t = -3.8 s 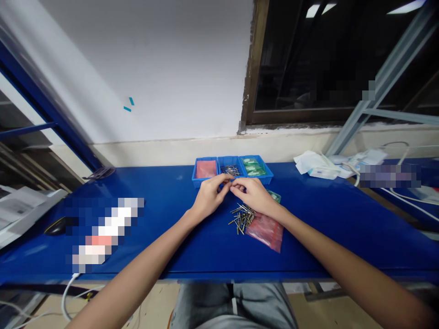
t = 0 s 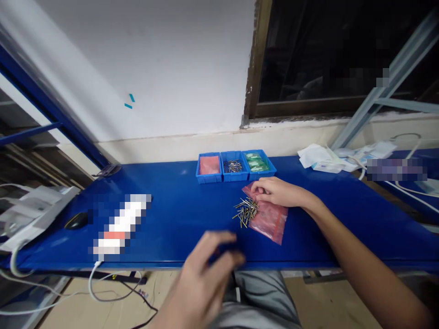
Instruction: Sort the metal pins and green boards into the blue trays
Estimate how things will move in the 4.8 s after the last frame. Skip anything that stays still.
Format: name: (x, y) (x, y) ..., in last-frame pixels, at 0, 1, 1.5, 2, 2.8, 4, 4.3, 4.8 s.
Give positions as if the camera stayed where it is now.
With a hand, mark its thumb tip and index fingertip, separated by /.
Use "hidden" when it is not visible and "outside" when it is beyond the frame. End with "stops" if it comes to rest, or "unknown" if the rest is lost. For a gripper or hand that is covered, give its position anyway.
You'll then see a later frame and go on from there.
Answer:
pink plastic bag: (270, 220) (270, 220) (270, 219) (271, 217) (253, 180) (246, 177) (234, 178) (232, 173)
right hand: (256, 195)/(253, 196) (260, 194)/(259, 194) (274, 206)/(285, 204) (279, 209)/(275, 203) (259, 173)/(259, 174) (245, 176)/(241, 174) (241, 182)/(237, 178) (244, 178)/(235, 168)

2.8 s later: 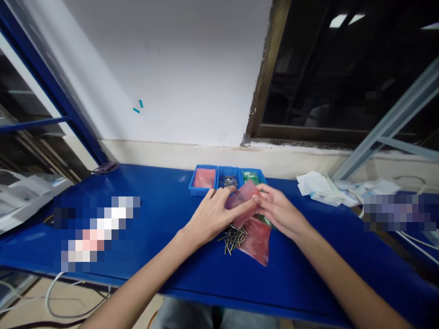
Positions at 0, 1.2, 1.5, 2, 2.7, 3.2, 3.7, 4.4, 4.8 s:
pink plastic bag: (243, 204) (236, 200) (224, 199) (223, 192) (235, 198) (204, 180) stops
left hand: (231, 212)/(252, 201) (227, 208)/(237, 194) (216, 198)/(222, 182) (209, 192)/(218, 189) (228, 214)/(236, 190) (206, 183)/(201, 168) (196, 174)/(198, 167) (199, 175)/(204, 179) (199, 182)/(204, 179)
right hand: (250, 197)/(251, 197) (236, 198)/(232, 195) (230, 205)/(227, 198) (235, 199)/(228, 187) (235, 191)/(233, 188) (219, 183)/(214, 173) (209, 178)/(204, 167) (210, 181)/(210, 184) (205, 183)/(205, 181)

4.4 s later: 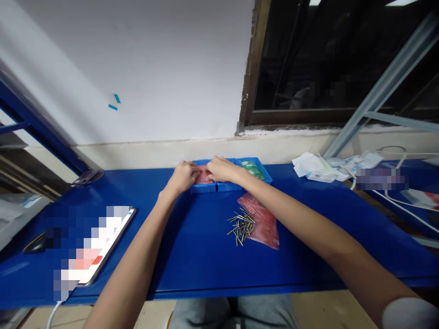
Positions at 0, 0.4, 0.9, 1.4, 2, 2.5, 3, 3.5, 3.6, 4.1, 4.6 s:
metal pin: hidden hidden hidden hidden hidden hidden hidden hidden hidden (233, 192) (238, 200)
left hand: (198, 172)/(202, 175) (199, 178)/(203, 175) (201, 179)/(203, 168) (220, 219)/(222, 204) (208, 216)/(212, 210) (242, 183)/(246, 181) (231, 197)/(237, 194) (230, 196)/(236, 194) (230, 197)/(235, 195) (240, 198)/(237, 200) (237, 208)/(238, 208)
right hand: (210, 176)/(210, 179) (205, 179)/(205, 177) (248, 179)/(242, 172) (252, 210)/(258, 207) (254, 199)/(259, 199) (255, 207)/(255, 205) (253, 204)/(248, 204) (253, 210)/(243, 204) (255, 206)/(246, 205) (235, 188)/(231, 187) (245, 199)/(239, 202)

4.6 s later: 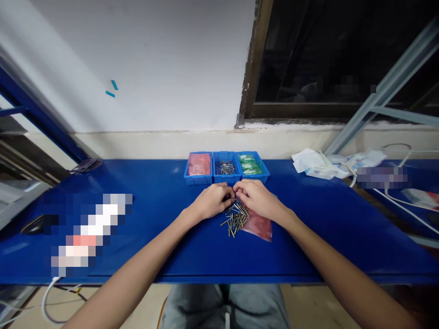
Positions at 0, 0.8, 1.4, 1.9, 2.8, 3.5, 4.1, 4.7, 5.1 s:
metal pin: (233, 192) (231, 187) (232, 184) (231, 184) (229, 182) (234, 183) (236, 183) (233, 185) (229, 172)
left hand: (232, 200)/(233, 200) (230, 189)/(229, 187) (230, 186)/(234, 180) (233, 185)/(231, 184) (226, 185)/(232, 183) (236, 183)/(240, 186) (232, 190)/(237, 184) (234, 188)/(234, 187) (224, 176)/(223, 173)
right hand: (240, 191)/(234, 194) (236, 189)/(235, 194) (232, 188)/(232, 192) (232, 189)/(231, 191) (231, 184)/(228, 186) (236, 187)/(233, 190) (242, 184)/(240, 189) (237, 188)/(232, 187) (238, 173)/(233, 175)

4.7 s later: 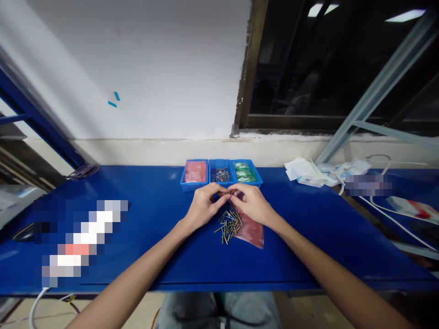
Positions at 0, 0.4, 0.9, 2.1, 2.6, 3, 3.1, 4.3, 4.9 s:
metal pin: (227, 192) (224, 179) hidden hidden hidden hidden hidden hidden hidden
metal pin: hidden hidden hidden (226, 214) (228, 206) (225, 196) (224, 193) (221, 189) (223, 188)
left hand: (229, 195)/(229, 194) (219, 184)/(218, 181) (224, 202)/(223, 204) (216, 198)/(217, 199) (221, 200)/(222, 200) (225, 200)/(223, 203) (223, 197)/(221, 200) (222, 190)/(221, 184) (220, 191)/(222, 189)
right hand: (231, 195)/(227, 194) (232, 181)/(228, 182) (233, 193)/(230, 197) (230, 214)/(232, 211) (232, 207)/(230, 209) (227, 194)/(227, 194) (227, 193)/(227, 196) (222, 194)/(219, 198) (223, 192)/(221, 192)

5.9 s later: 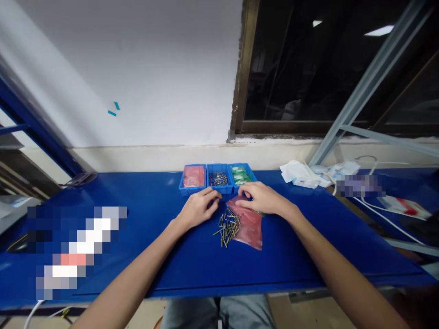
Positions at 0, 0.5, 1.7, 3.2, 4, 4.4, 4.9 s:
pink plastic bag: (248, 227) (249, 228) (247, 222) (247, 198) (235, 200) (230, 186) (219, 185)
left hand: (217, 201)/(221, 201) (227, 211)/(232, 209) (225, 202)/(224, 204) (227, 207)/(239, 195) (223, 200)/(227, 193) (214, 193)/(224, 183) (220, 195)/(218, 178)
right hand: (238, 206)/(241, 202) (247, 222)/(251, 214) (238, 207)/(246, 205) (248, 184)/(250, 188) (240, 201)/(234, 196) (235, 187)/(234, 181) (236, 184)/(230, 187)

